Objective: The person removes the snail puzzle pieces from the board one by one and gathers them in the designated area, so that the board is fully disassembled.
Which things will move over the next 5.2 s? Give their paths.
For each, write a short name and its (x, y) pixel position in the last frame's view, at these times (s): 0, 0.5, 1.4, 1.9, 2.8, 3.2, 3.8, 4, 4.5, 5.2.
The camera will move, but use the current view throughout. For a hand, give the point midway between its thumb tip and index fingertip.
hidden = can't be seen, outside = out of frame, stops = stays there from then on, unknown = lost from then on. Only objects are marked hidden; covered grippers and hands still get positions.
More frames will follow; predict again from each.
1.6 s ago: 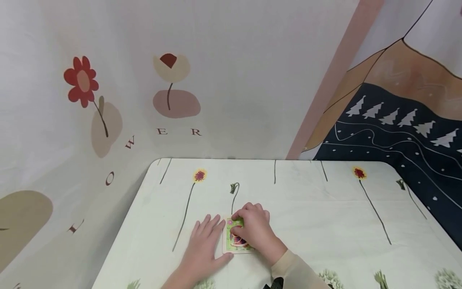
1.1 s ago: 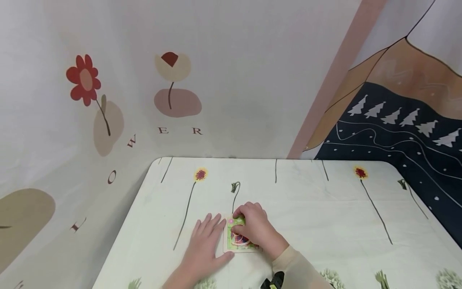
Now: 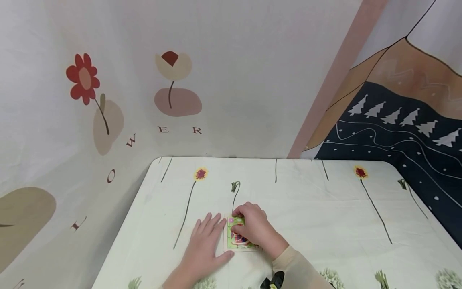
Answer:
green puzzle piece with pink flower: (232, 222) (232, 221) (232, 220) (243, 220) (280, 217) stops
right hand: (225, 223) (225, 223) (227, 222) (239, 221) (275, 218) (280, 215) (279, 216) (278, 215) (275, 207) (245, 216)

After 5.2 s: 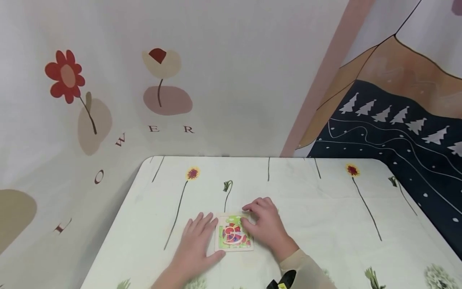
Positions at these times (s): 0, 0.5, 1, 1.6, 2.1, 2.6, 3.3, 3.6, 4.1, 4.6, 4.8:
green puzzle edge piece with red spot: (235, 220) (234, 220) (233, 220) (234, 220) (234, 220) (233, 220) (232, 217) (238, 217) (254, 214) (278, 211) (286, 211)
right hand: (237, 215) (227, 223) (228, 223) (228, 222) (228, 222) (226, 222) (226, 218) (233, 217) (250, 214) (273, 211) (281, 212)

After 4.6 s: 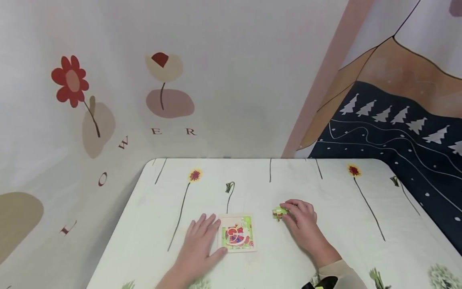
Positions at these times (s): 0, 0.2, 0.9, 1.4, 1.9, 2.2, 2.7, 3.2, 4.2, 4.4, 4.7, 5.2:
green puzzle edge piece with red spot: (280, 211) (288, 212) stops
right hand: (275, 212) (283, 212) (286, 214) (285, 213) (284, 213) (280, 214) (256, 219) (237, 224) stops

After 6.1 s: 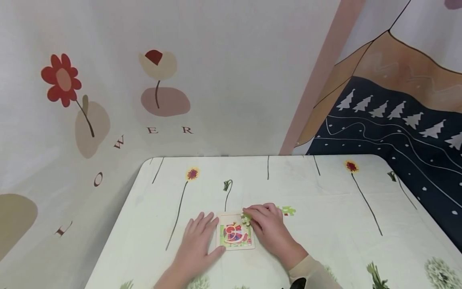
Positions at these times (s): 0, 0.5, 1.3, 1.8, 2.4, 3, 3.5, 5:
green puzzle corner piece: (246, 219) (258, 212) (294, 208) (301, 209) stops
right hand: (240, 216) (254, 210) (291, 208) (299, 209) (299, 209) (300, 208) (298, 202) (220, 228)

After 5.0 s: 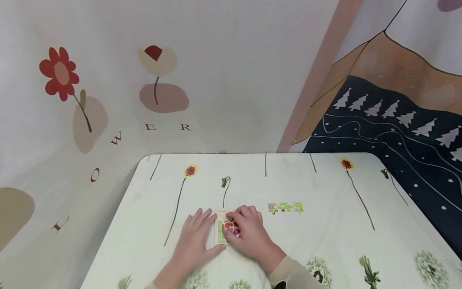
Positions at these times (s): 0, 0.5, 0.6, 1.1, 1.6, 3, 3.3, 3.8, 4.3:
red and green puzzle piece: (226, 226) (226, 226) (225, 226) (226, 226) (224, 225) (248, 220) (257, 219) (272, 219) (275, 220)
right hand: (219, 224) (218, 227) (218, 227) (218, 228) (217, 226) (242, 223) (252, 221) (266, 222) (269, 222)

